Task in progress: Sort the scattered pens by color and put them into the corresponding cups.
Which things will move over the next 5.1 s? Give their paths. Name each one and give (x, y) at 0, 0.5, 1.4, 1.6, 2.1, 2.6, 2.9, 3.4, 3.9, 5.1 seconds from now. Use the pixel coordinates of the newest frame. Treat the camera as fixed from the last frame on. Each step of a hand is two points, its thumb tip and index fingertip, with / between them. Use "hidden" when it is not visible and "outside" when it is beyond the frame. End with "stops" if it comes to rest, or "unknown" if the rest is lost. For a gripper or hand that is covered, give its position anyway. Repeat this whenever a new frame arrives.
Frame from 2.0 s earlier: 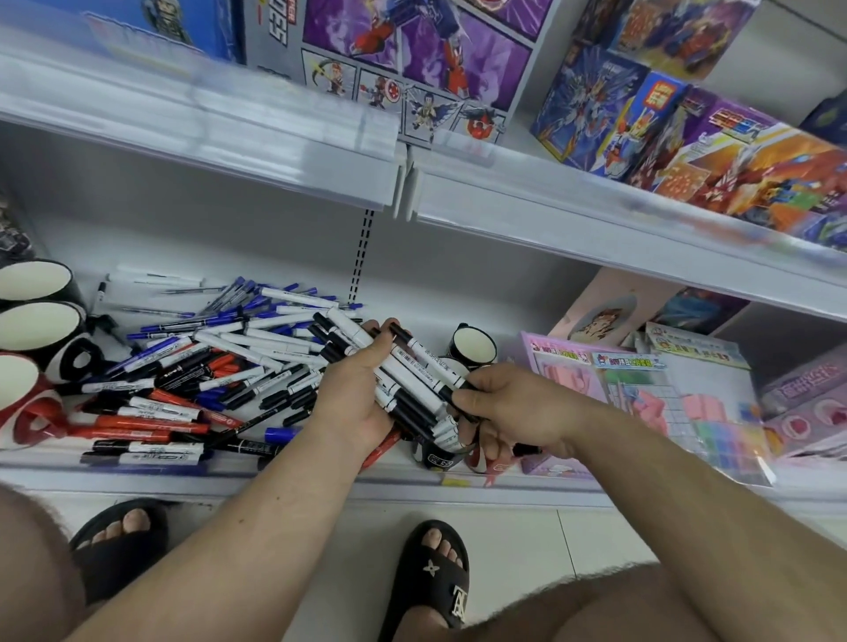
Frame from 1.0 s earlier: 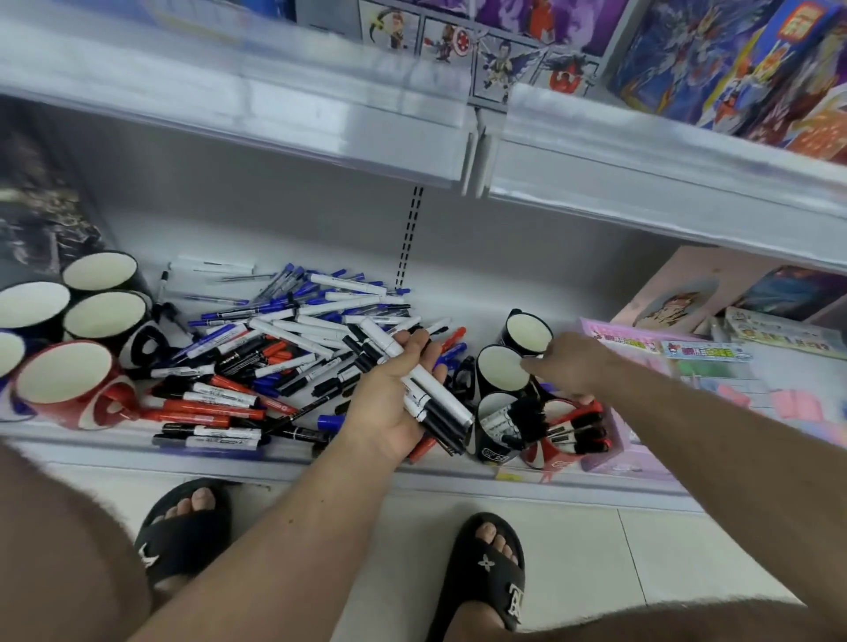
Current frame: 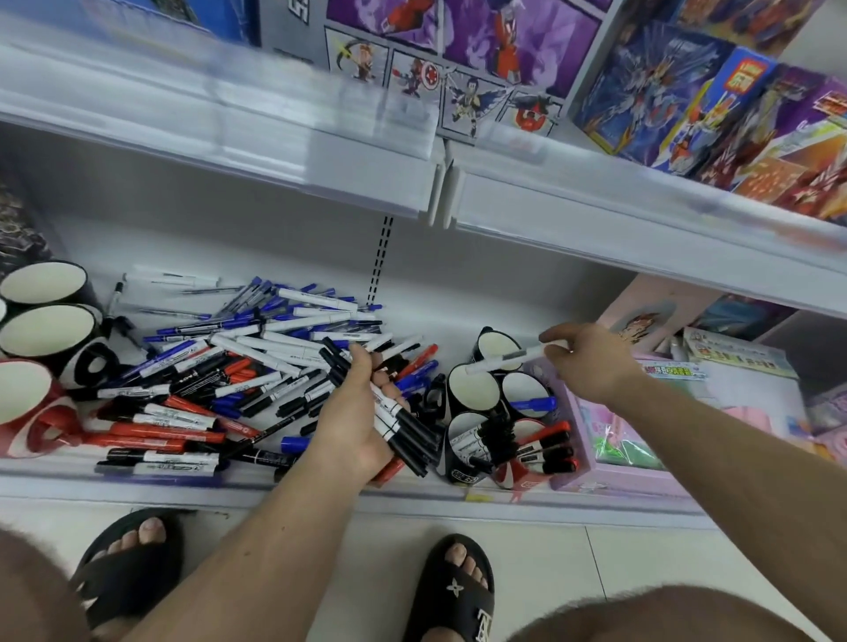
bunch of black-capped white markers: (384, 413) (357, 418) (376, 384) (384, 397) (368, 395) (367, 393) (372, 385) (382, 377) (498, 395) hidden
white pen: (513, 357) (482, 384) hidden hidden hidden (482, 383) stops
pair of black-capped white markers: hidden hidden (380, 369) (387, 360) (508, 387) (489, 441) (485, 442) (485, 442) (485, 442) hidden
left hand: (361, 340)/(385, 357) (344, 354)/(361, 371) (345, 327)/(381, 345) (396, 363)/(410, 337) (382, 376)/(384, 341) (387, 386)/(379, 357) (394, 375)/(375, 361) (401, 357)/(420, 330) (381, 389)/(386, 384) (429, 448)/(426, 413)
right hand: (552, 343)/(538, 337) (497, 370)/(495, 368) (424, 375)/(408, 374) (450, 363)/(424, 370) (568, 382)/(548, 369) (517, 431)/(513, 433) (471, 357)/(471, 379) (430, 357)/(406, 396) (538, 375)/(528, 380) (465, 443)/(486, 394)

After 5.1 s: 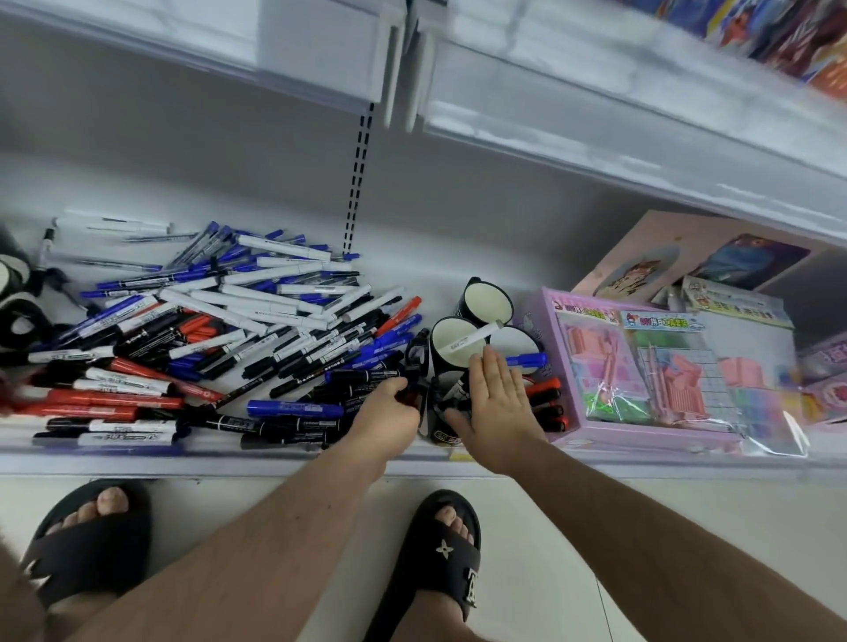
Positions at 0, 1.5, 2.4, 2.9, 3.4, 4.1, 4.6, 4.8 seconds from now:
thick black marker: hidden hidden (294, 383) (326, 292) (347, 300) (373, 335) (418, 360) (421, 379)
pair of thick black markers: hidden hidden hidden hidden (337, 352) (311, 363) (359, 366) (380, 374)
bunch of thick blue markers: hidden (355, 406) (302, 402) (325, 343) (307, 359) (271, 382) (322, 380) (344, 383)
left hand: (409, 411)/(406, 372) (314, 408)/(314, 374) (238, 388)/(238, 369) (254, 379)/(249, 363) (357, 361)/(351, 318) (342, 406)/(335, 375) (366, 405)/(373, 382) (381, 416)/(396, 384)
right hand: (447, 405)/(472, 352) (395, 365)/(410, 336) (331, 399)/(307, 356) (304, 346)/(326, 319) (277, 300)/(283, 322) (327, 311)/(330, 318) (414, 345)/(410, 335) (432, 355)/(437, 287)

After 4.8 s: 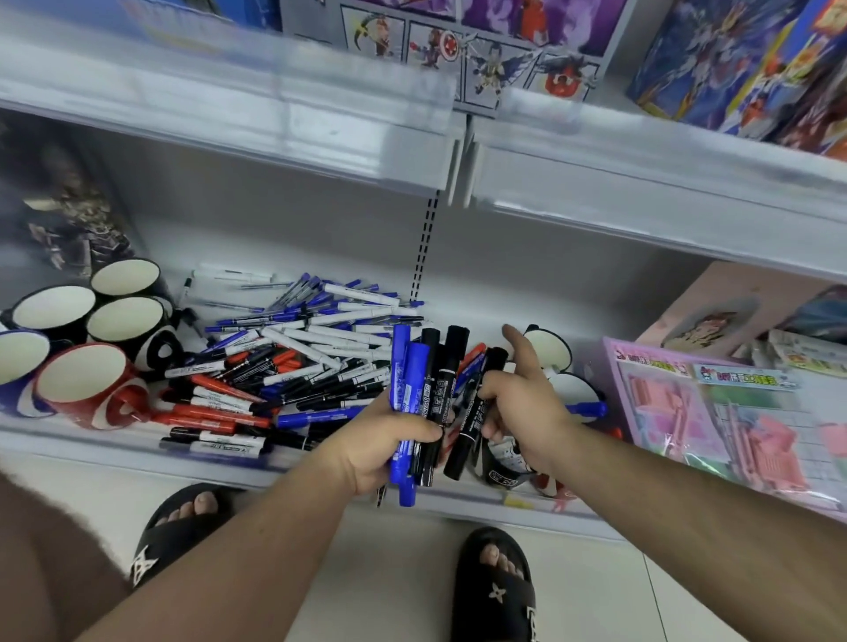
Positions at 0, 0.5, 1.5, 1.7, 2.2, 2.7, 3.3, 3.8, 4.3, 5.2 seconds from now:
thick black marker: (475, 413) (486, 437) (604, 381) (577, 395) (585, 411) hidden hidden hidden hidden hidden
pair of thick black markers: (438, 404) (464, 431) (467, 410) (463, 408) (471, 404) (479, 410) (505, 417) (634, 375) (586, 405) (586, 405)
bunch of thick blue markers: (406, 408) (441, 426) (440, 415) (435, 411) (439, 407) (446, 409) (456, 414) (453, 418) (453, 418) (480, 448)
thick blue marker: hidden hidden hidden hidden hidden hidden (466, 468) (470, 452) (474, 447) (477, 466)
left hand: (437, 441)/(452, 415) (460, 474)/(483, 432) (472, 444)/(492, 419) (469, 439)/(487, 413) (478, 437)/(496, 407) (472, 449)/(503, 425) (487, 446)/(508, 424) (477, 447)/(502, 401) (476, 444)/(506, 402) (489, 481)/(511, 462)
right hand: (486, 390)/(492, 329) (481, 386)/(492, 373) (618, 368)/(627, 363) (597, 378)/(600, 385) (614, 362)/(599, 364) (478, 349)/(485, 319) (506, 364)/(511, 366) (651, 357)/(658, 353) (603, 359)/(615, 344) (477, 390)/(477, 395)

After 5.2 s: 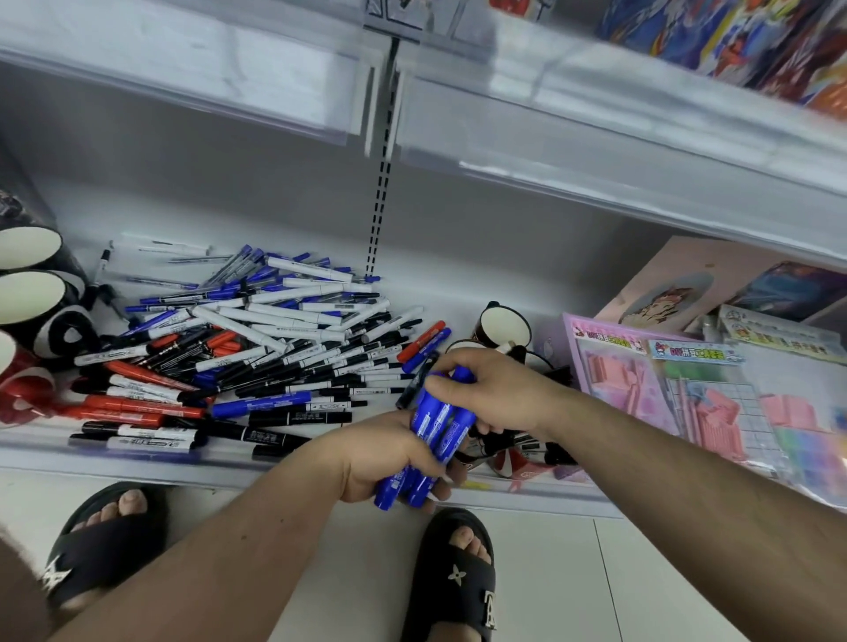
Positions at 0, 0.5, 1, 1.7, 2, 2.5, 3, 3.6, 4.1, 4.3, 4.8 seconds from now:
bunch of thick blue markers: (430, 437) (574, 344) (531, 366) (533, 356) stops
thick blue marker: (426, 457) (410, 401) (417, 395) (485, 369) (568, 353) hidden hidden hidden hidden hidden hidden
bunch of white pens: hidden hidden hidden hidden hidden hidden (264, 319) (264, 319) (255, 332) (248, 338) (260, 330)
left hand: (439, 472)/(462, 451) (438, 402)/(447, 403) (436, 404)/(437, 408) (452, 403)/(450, 384) (438, 413)/(444, 399) (408, 421)/(401, 402) (305, 376)/(300, 364) (224, 365)/(224, 353) (257, 381)/(255, 373) (256, 382)/(255, 373) (255, 393)/(258, 381)
right hand: (425, 376)/(426, 380) (600, 309)/(606, 325) (557, 367)/(545, 365) (518, 329)/(511, 341) (588, 330)/(588, 323) (507, 354)/(524, 328) (357, 385)/(351, 321) (290, 408)/(299, 309) (310, 408)/(301, 328) (306, 413)/(297, 349) (319, 369)/(310, 340)

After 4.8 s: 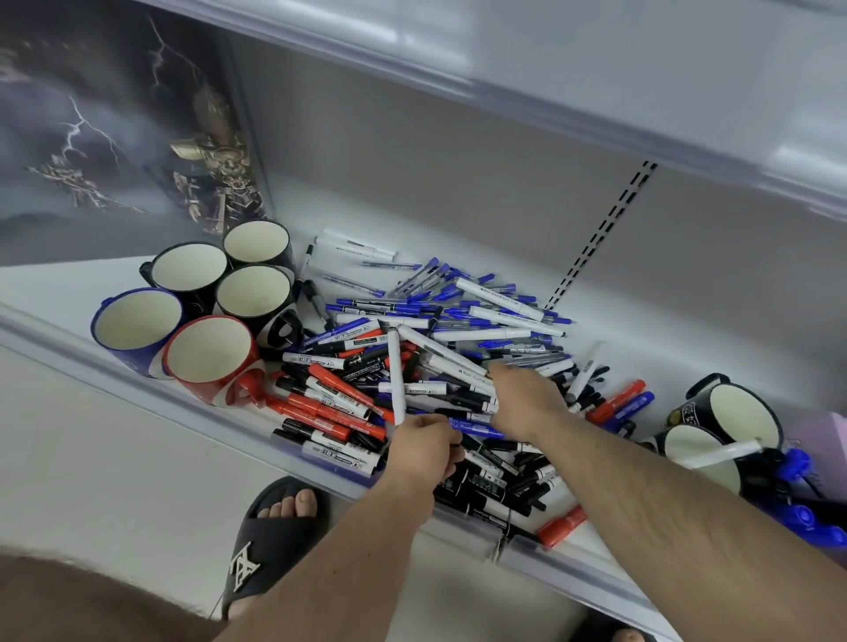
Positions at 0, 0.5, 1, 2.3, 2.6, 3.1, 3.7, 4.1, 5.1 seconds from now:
bunch of white pens: (457, 364) (540, 351) (581, 345) (571, 472) (554, 433) (614, 446) (663, 534) (678, 544) (832, 410)
bunch of thin black markers: (483, 393) (522, 378) (554, 387) (580, 493) (569, 456) (528, 380) (604, 407) (633, 420) (595, 425)
blue ballpoint pens: hidden hidden hidden (514, 360) (485, 333) (565, 331) hidden hidden (627, 443)
left hand: (448, 437)/(450, 423) (469, 442)/(476, 437) (508, 398)/(526, 407) (590, 413)/(604, 428) (573, 381)/(569, 367) (637, 420)/(631, 412) (653, 517)/(647, 470) (699, 527)/(677, 480) (633, 444)/(637, 446)
right hand: (500, 413)/(492, 377) (527, 407)/(539, 393) (537, 403)/(536, 391) (657, 364)/(617, 388) (673, 413)/(603, 464) (685, 377)/(616, 398) (625, 426)/(671, 399) (666, 421)/(666, 394) outside

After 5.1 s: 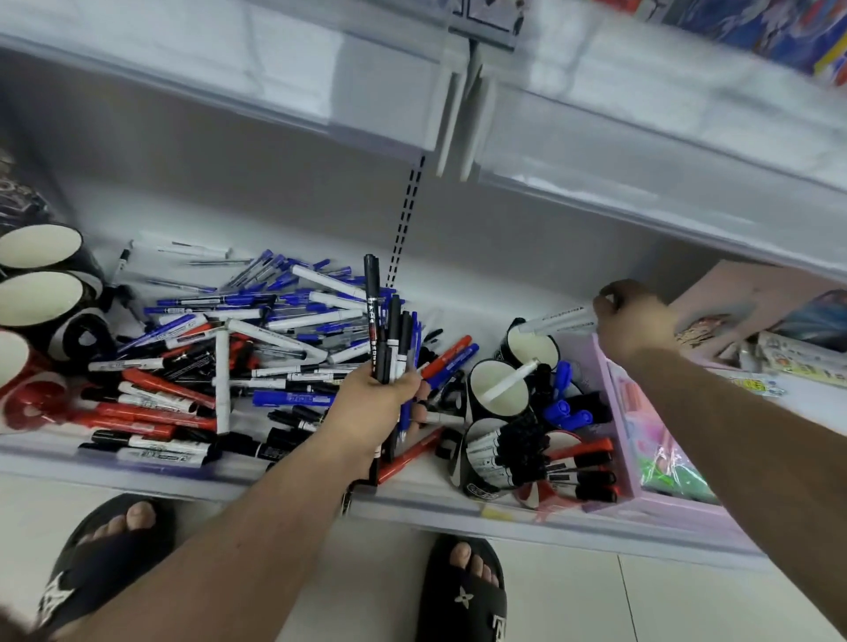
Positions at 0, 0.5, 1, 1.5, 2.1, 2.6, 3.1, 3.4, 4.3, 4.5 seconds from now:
bunch of white pens: (559, 322) (545, 352) (562, 349) (546, 342) (550, 365) (513, 380) hidden hidden (521, 380) (521, 380)
bunch of thin black markers: (384, 364) (381, 360) (391, 373) (395, 362) (397, 387) (388, 396) (395, 408) (383, 401) (379, 396) (379, 394)
blue ballpoint pens: (410, 373) (404, 373) (419, 386) (419, 374) (426, 394) (418, 398) (426, 407) (433, 405) (570, 348) hidden
left hand: (414, 373)/(419, 375) (409, 377)/(412, 373) (426, 388)/(432, 387) (422, 381)/(426, 379) (434, 400)/(437, 399) (423, 413)/(439, 401) (435, 433)/(454, 434) (418, 420)/(432, 407) (419, 413)/(432, 396) (418, 411)/(431, 393)
right hand: (605, 298)/(604, 294) (567, 338)/(572, 344) (578, 335)/(588, 327) (579, 330)/(561, 318) (594, 348)/(568, 339) (514, 341)/(500, 327) (419, 369)/(412, 324) (451, 365)/(448, 353) (608, 337)/(620, 331) unknown

